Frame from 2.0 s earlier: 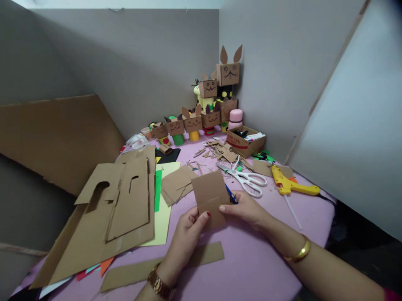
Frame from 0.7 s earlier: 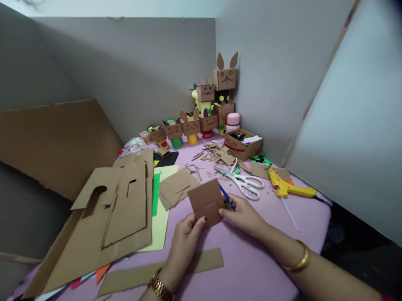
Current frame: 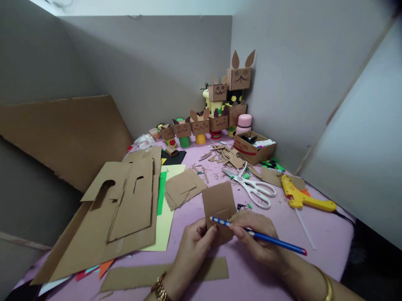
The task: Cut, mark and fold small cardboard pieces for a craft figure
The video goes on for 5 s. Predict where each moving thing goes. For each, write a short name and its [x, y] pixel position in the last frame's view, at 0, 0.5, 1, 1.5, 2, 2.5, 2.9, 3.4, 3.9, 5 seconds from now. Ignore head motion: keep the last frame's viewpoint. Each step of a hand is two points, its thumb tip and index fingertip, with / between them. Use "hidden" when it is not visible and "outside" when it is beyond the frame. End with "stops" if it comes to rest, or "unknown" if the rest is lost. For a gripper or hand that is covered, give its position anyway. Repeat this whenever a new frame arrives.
stacked small brown cardboard pieces: [219, 211] [215, 210] [207, 204] [209, 207] [220, 207] [224, 204] [223, 210] [219, 221] [217, 215] [216, 206]
blue pencil: [258, 235] [260, 230] [252, 211] [242, 244] stops
left hand: [219, 226]/[222, 234] [216, 224]/[220, 228] [208, 217]/[213, 212] [212, 220]/[217, 215] [214, 220]/[222, 212] [219, 222]/[221, 225] [218, 226]/[218, 234] [211, 222]/[217, 225] [206, 213]/[216, 217] [220, 222]/[220, 210]
right hand: [236, 231]/[231, 236] [237, 221]/[234, 227] [238, 201]/[232, 203] [227, 214]/[220, 209] [227, 223]/[217, 213] [227, 216]/[222, 210] [229, 221]/[222, 214] [229, 232]/[218, 222] [225, 228]/[214, 217] [223, 224]/[218, 219]

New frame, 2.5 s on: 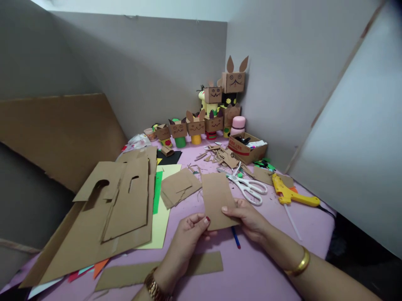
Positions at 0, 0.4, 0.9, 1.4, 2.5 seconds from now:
stacked small brown cardboard pieces: [219, 201] [218, 207] [215, 217] [213, 211] [212, 203]
left hand: [214, 218]/[216, 221] [214, 222]/[213, 230] [207, 218]/[212, 221] [202, 210]/[212, 213] [215, 218]/[215, 207]
right hand: [222, 212]/[217, 207] [223, 216]/[218, 211] [224, 227]/[213, 218] [220, 223]/[209, 214] [218, 219]/[213, 215]

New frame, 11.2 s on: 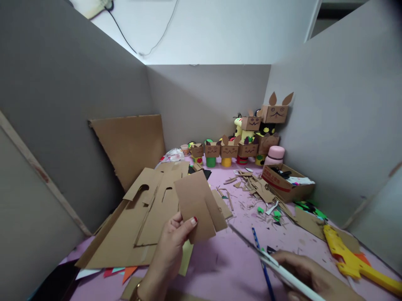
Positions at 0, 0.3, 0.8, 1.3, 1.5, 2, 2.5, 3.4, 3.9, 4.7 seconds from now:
stacked small brown cardboard pieces: [199, 206] [219, 225] [233, 237] [233, 236] [235, 238] [235, 239] [236, 240] [238, 243] [240, 245] [236, 242]
white-handled scissors: [276, 266] [298, 262] [294, 272] [298, 278] [296, 274] [294, 274] [295, 275] [298, 279] [297, 280] [301, 279]
left hand: [199, 217]/[201, 206] [215, 238]/[218, 228] [225, 256]/[230, 250] [225, 255]/[231, 248] [226, 254]/[232, 247] [227, 256]/[232, 253] [227, 257]/[231, 256] [228, 260]/[231, 259] [229, 262]/[234, 260] [226, 258]/[232, 252]
right hand: [284, 294]/[266, 265] [301, 281]/[281, 246] [299, 286]/[272, 250] [306, 290]/[277, 254] [304, 291]/[275, 253] [301, 292]/[274, 255] [303, 296]/[275, 256] [303, 295]/[276, 260] outside/[275, 257] outside/[282, 260]

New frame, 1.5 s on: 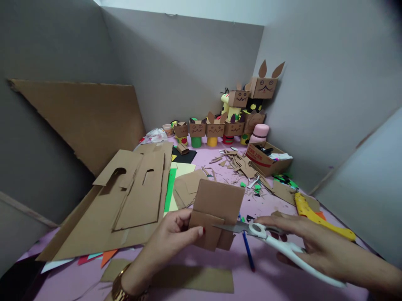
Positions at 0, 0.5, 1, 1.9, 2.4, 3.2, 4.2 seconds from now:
left hand: [207, 231]/[213, 223] [207, 233]/[213, 228] [207, 233]/[212, 232] [209, 235]/[212, 234] [210, 238]/[214, 235] [206, 235]/[213, 227] [208, 235]/[212, 233]
right hand: [276, 251]/[253, 223] [274, 252]/[252, 225] [276, 255]/[253, 226] [275, 255]/[253, 229] [276, 260]/[253, 226] [281, 260]/[259, 228] [279, 254]/[258, 236]

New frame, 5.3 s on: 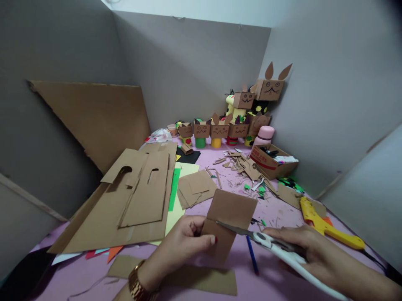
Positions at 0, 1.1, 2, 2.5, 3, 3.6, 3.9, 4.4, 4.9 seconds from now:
stacked small brown cardboard pieces: [226, 226] [228, 232] [205, 214] [206, 214] [217, 218] [221, 223] [220, 226] [222, 232] [231, 218]
white-handled scissors: [273, 247] [264, 242] [265, 209] [268, 212] [275, 217] stops
left hand: [218, 241]/[220, 243] [224, 247]/[224, 252] [205, 213]/[207, 203] [207, 211]/[208, 201] [216, 221]/[221, 216] [223, 226]/[226, 227] [223, 226]/[226, 225] [227, 230]/[229, 228] [216, 215]/[224, 222]
right hand: [275, 259]/[260, 250] [265, 253]/[249, 249] [268, 218]/[264, 202] [278, 224]/[272, 219] [228, 222]/[224, 227] [235, 228]/[231, 235] [232, 229]/[233, 237] [229, 234]/[232, 238] [238, 218]/[238, 226]

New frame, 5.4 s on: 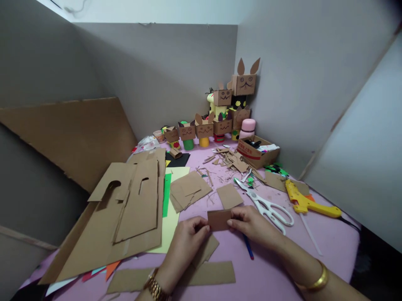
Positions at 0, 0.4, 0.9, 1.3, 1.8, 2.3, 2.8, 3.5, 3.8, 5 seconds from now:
stacked small brown cardboard pieces: [219, 220] [220, 221] [219, 220] [220, 222] [232, 238] [229, 229] [225, 244] [227, 246] [226, 246] [218, 239]
left hand: [210, 227]/[214, 232] [214, 226]/[215, 231] [214, 226]/[216, 230] [219, 225]/[222, 220] [227, 239]/[230, 222] [227, 252]/[207, 207] [223, 271]/[215, 214] [222, 267]/[228, 219] [223, 266]/[230, 220] [220, 239]/[212, 209]
right hand: [229, 223]/[231, 231] [231, 224]/[230, 231] [232, 224]/[234, 230] [228, 223]/[230, 223] [247, 244]/[219, 228] [238, 232]/[219, 220] [231, 253]/[212, 236] [234, 257]/[212, 235] [234, 261]/[212, 235] [219, 265]/[203, 223]

